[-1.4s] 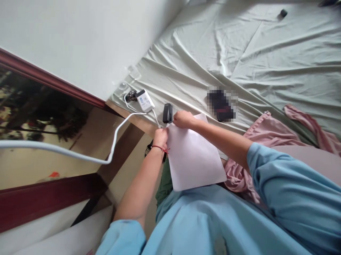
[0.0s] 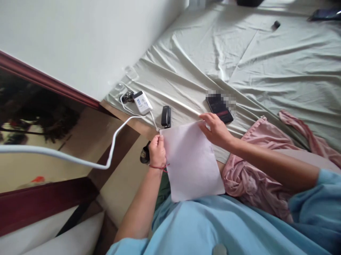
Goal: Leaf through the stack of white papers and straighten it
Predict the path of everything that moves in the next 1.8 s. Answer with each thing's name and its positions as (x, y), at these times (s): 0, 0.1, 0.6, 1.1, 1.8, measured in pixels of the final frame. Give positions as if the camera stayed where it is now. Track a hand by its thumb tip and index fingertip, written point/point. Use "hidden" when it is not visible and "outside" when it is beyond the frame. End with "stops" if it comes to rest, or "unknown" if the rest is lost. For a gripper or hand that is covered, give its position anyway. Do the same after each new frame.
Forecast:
stack of white papers: (192, 161) (191, 161) (193, 157) (202, 146) (198, 140)
left hand: (162, 135)/(164, 138) (160, 137)/(162, 140) (161, 134)/(161, 138) (177, 146)/(178, 151) (175, 143)/(176, 147)
right hand: (199, 124)/(197, 119) (206, 127)/(206, 120) (207, 139)/(206, 143) (217, 129)/(214, 132) (218, 129)/(220, 133)

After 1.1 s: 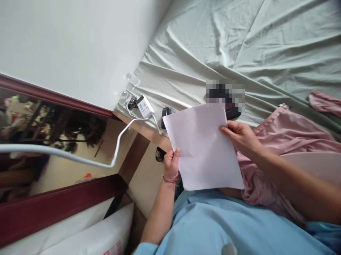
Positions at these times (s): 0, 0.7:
stack of white papers: (204, 148) (200, 142)
right hand: (217, 129)/(216, 132) (220, 128)/(224, 132)

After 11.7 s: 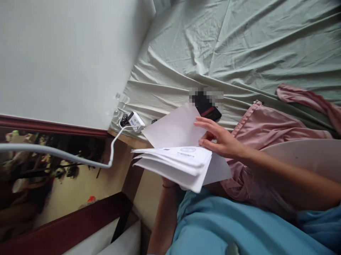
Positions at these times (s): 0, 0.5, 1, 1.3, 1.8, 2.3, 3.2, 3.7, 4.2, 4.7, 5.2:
stack of white papers: (181, 152) (182, 156) (190, 165) (195, 164) (198, 163) (199, 158) (199, 160) (198, 163) (189, 159) stops
right hand: (200, 142)/(191, 126) (202, 142)/(188, 132) (205, 138)/(194, 134) (197, 157)/(185, 153) (200, 163)/(190, 153) (201, 162)/(192, 156) (198, 159)/(192, 155) (205, 137)/(209, 134) (200, 138)/(203, 142) (196, 147)/(197, 147) (196, 141)/(197, 146)

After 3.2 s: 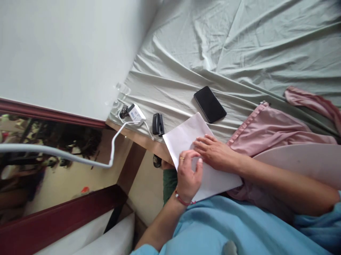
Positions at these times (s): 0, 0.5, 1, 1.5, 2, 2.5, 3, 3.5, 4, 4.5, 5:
stack of white papers: (200, 158) (199, 160) (190, 155) (189, 157) (190, 156) (189, 157) (188, 156) (196, 161) (197, 156) (198, 154) (196, 152)
left hand: (198, 159)/(200, 156) (176, 164)/(175, 171) (169, 170)/(171, 175) (160, 163)/(168, 153) (170, 157)/(170, 152) (168, 161)/(169, 153) (169, 158)/(169, 153) (165, 151)/(166, 154) (152, 141)/(155, 136) (157, 138)/(161, 137) (151, 139)/(155, 127)
right hand: (199, 156)/(194, 152) (208, 135)/(211, 133) (204, 136)/(206, 140) (200, 144)/(200, 144) (199, 138)/(200, 143) (200, 139)/(199, 145) (201, 137)/(198, 144) (200, 141)/(204, 147) (199, 141)/(204, 146) (202, 138)/(205, 144) (200, 135)/(204, 142)

